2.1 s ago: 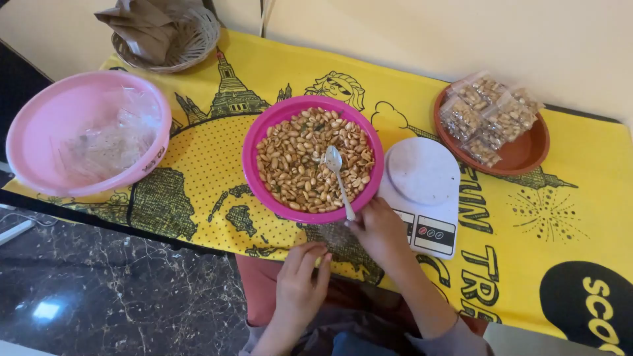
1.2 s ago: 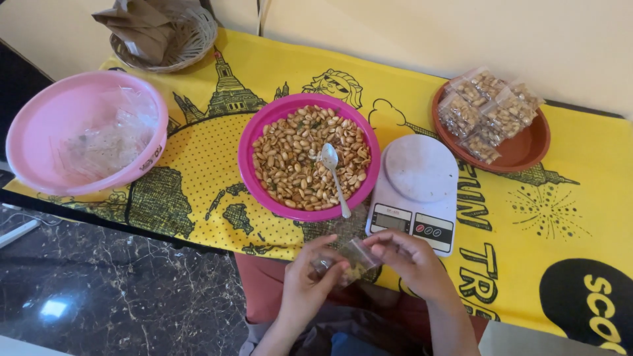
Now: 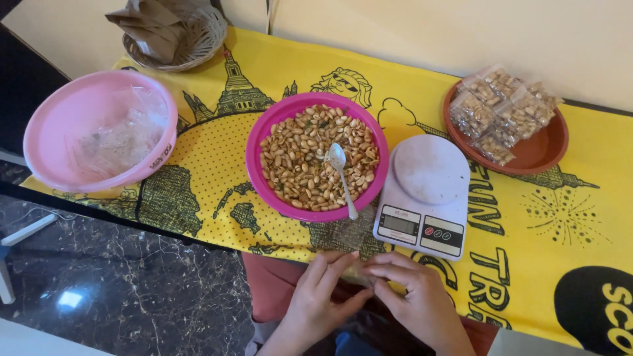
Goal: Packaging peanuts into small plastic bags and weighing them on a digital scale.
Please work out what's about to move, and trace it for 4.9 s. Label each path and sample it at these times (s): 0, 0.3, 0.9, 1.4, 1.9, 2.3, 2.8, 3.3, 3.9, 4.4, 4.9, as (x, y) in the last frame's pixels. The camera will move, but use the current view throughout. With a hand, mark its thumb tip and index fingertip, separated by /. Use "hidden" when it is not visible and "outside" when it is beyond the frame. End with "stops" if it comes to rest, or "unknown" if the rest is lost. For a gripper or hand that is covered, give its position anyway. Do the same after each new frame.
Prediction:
metal spoon: (343, 178) (343, 178) (343, 178) (341, 178) (346, 178) (331, 188) (323, 191) (335, 186) (322, 193) (322, 195) (334, 188)
small clear zip bag: (357, 274) (344, 279) (338, 271) (305, 258) (285, 245) (282, 240) (272, 228) (274, 225) (273, 224) stops
left hand: (369, 287)/(354, 255) (336, 278)/(328, 248) (352, 286)/(339, 256) (318, 271)/(307, 246) (297, 254)/(285, 233) (293, 248)/(277, 229) (285, 235)/(267, 212) (291, 228)/(273, 207) (290, 227)/(271, 207) (289, 226)/(271, 206) (290, 223)/(272, 202)
right hand: (374, 280)/(362, 271) (368, 277)/(351, 274) (350, 273)/(340, 263) (364, 223)/(343, 199) (362, 199)/(359, 190) (363, 188)/(350, 190) (349, 190)/(336, 192) (366, 179)/(351, 185) (339, 197)/(333, 197) (348, 189)/(334, 194) (371, 181)/(354, 186)

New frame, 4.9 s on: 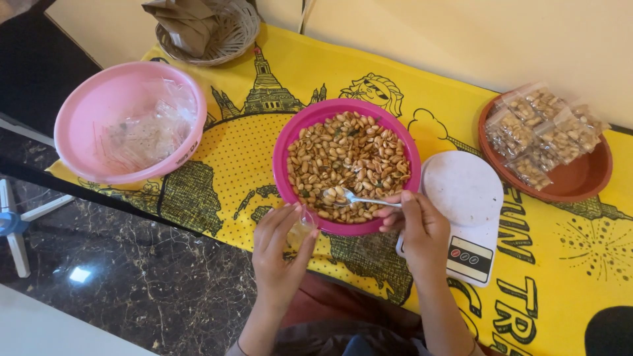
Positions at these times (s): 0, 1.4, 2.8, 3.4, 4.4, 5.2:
metal spoon: (364, 201) (364, 241) (395, 253) (389, 262) (402, 266) (400, 209)
small clear zip bag: (300, 228) (322, 239) (338, 249) (361, 260) (370, 271) (332, 274)
left hand: (316, 233)/(300, 210) (328, 243)/(310, 213) (348, 265)/(336, 230) (360, 278)/(357, 235) (335, 258)/(359, 248) (329, 257)/(351, 252)
right hand: (404, 197)/(385, 200) (410, 256)/(388, 248) (460, 258)/(434, 259) (446, 264)/(418, 264) (470, 261)/(439, 264) (468, 219)/(444, 219)

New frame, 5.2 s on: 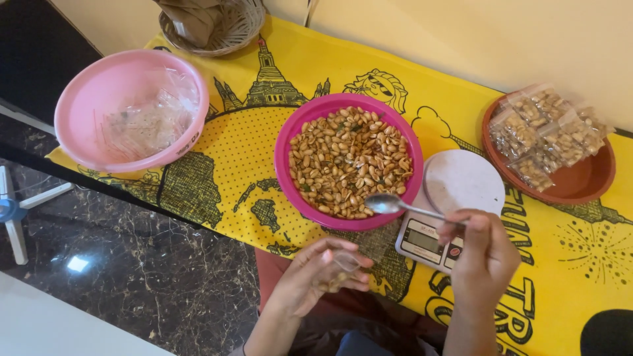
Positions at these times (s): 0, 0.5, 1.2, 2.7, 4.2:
metal spoon: (408, 208) (352, 200) (384, 210) (398, 284) (382, 199)
small clear zip bag: (336, 271) (327, 261) (334, 263) (364, 291) (335, 267)
left hand: (334, 253)/(356, 249) (320, 243)/(340, 240) (326, 238)/(348, 240) (363, 265)/(386, 267) (329, 240)/(350, 241)
right hand: (476, 220)/(451, 219) (382, 198)/(365, 202) (442, 185)/(416, 204) (448, 296)/(424, 289) (431, 186)/(407, 198)

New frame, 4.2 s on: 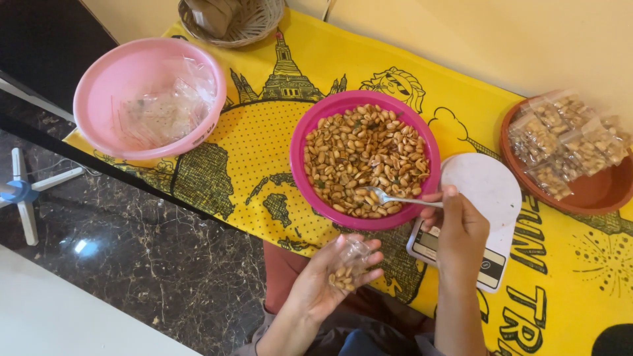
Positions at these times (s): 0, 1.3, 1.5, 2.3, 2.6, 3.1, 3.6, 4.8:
metal spoon: (399, 200) (406, 262) (427, 252) (430, 255) (432, 252) (428, 261) (410, 289) (379, 149)
small clear zip bag: (347, 265) (368, 280) (381, 263) (378, 262) (378, 255) (383, 262) (379, 301) (332, 243)
left hand: (343, 238)/(364, 240) (363, 246)/(394, 257) (374, 285)/(400, 244) (374, 290)/(385, 237) (366, 262)/(371, 250) (364, 258)/(381, 237) (367, 287)/(398, 274) (327, 233)/(342, 214)
right hand: (450, 189)/(424, 200) (459, 262)/(431, 261) (493, 258)/(463, 255) (498, 257)/(464, 259) (507, 259)/(471, 259) (495, 265)/(462, 265) (480, 270)/(449, 285) (400, 145)/(385, 145)

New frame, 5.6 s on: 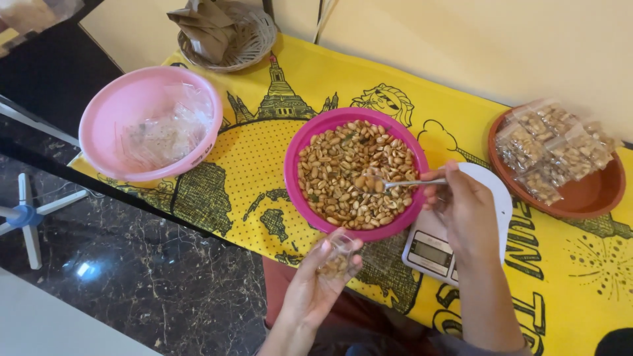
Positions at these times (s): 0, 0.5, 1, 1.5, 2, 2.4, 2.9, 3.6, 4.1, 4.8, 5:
metal spoon: (398, 184) (400, 232) (392, 240) (390, 247) (368, 158) (364, 156) (369, 156) (373, 161) (372, 162) (380, 217) (373, 239)
small clear zip bag: (335, 258) (354, 268) (357, 270) (355, 269) (343, 265) (336, 263) (336, 262) (336, 261) (332, 259) (334, 261) (341, 264)
left hand: (329, 245)/(345, 233) (348, 249)/(374, 243) (346, 246)/(372, 255) (344, 247)/(373, 249) (333, 244)/(357, 241) (325, 243)/(351, 239) (325, 243)/(350, 238) (324, 242)/(350, 236) (320, 240)/(345, 235) (322, 240)/(350, 236) (329, 244)/(357, 244)
right hand: (450, 165)/(423, 179) (447, 196)/(422, 222) (444, 236)/(421, 239) (438, 244)/(416, 248) (387, 159)/(375, 157) (388, 147)/(371, 151) (406, 143)/(385, 151) (398, 149)/(384, 157) (406, 145)/(386, 157) (420, 184)/(399, 206) (399, 224)/(382, 236)

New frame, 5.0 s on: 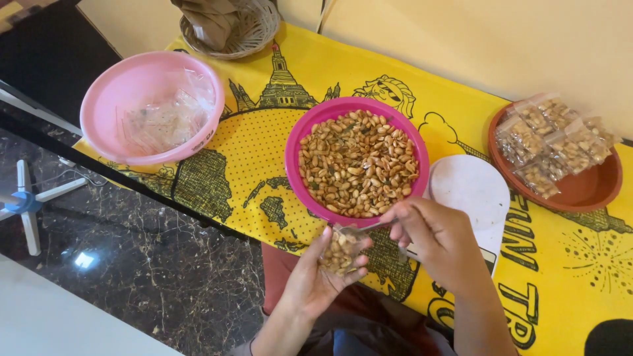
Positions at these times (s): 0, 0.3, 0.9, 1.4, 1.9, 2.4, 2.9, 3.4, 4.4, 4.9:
metal spoon: (374, 226) (384, 229) (424, 211) (384, 184) stops
small clear zip bag: (341, 250) (345, 254) (365, 260) (398, 276) (468, 284) (482, 193) (484, 194) (484, 194) (482, 192) (459, 235)
left hand: (330, 231)/(358, 231) (345, 254)/(367, 240) (367, 261)/(381, 242) (408, 285)/(408, 273) (455, 301)/(448, 269) (410, 266)/(403, 235) (406, 266)/(406, 244) (418, 275)/(402, 293) (409, 276)/(412, 268) (405, 271)/(405, 259)
right hand: (401, 209)/(383, 222) (432, 224)/(408, 232) (501, 214)/(471, 220) (450, 249)/(450, 222) (486, 286)/(478, 276) (478, 213)/(479, 207) (530, 266)/(538, 255) (526, 260)/(531, 248) (473, 220)/(482, 204) (468, 248)/(469, 237)

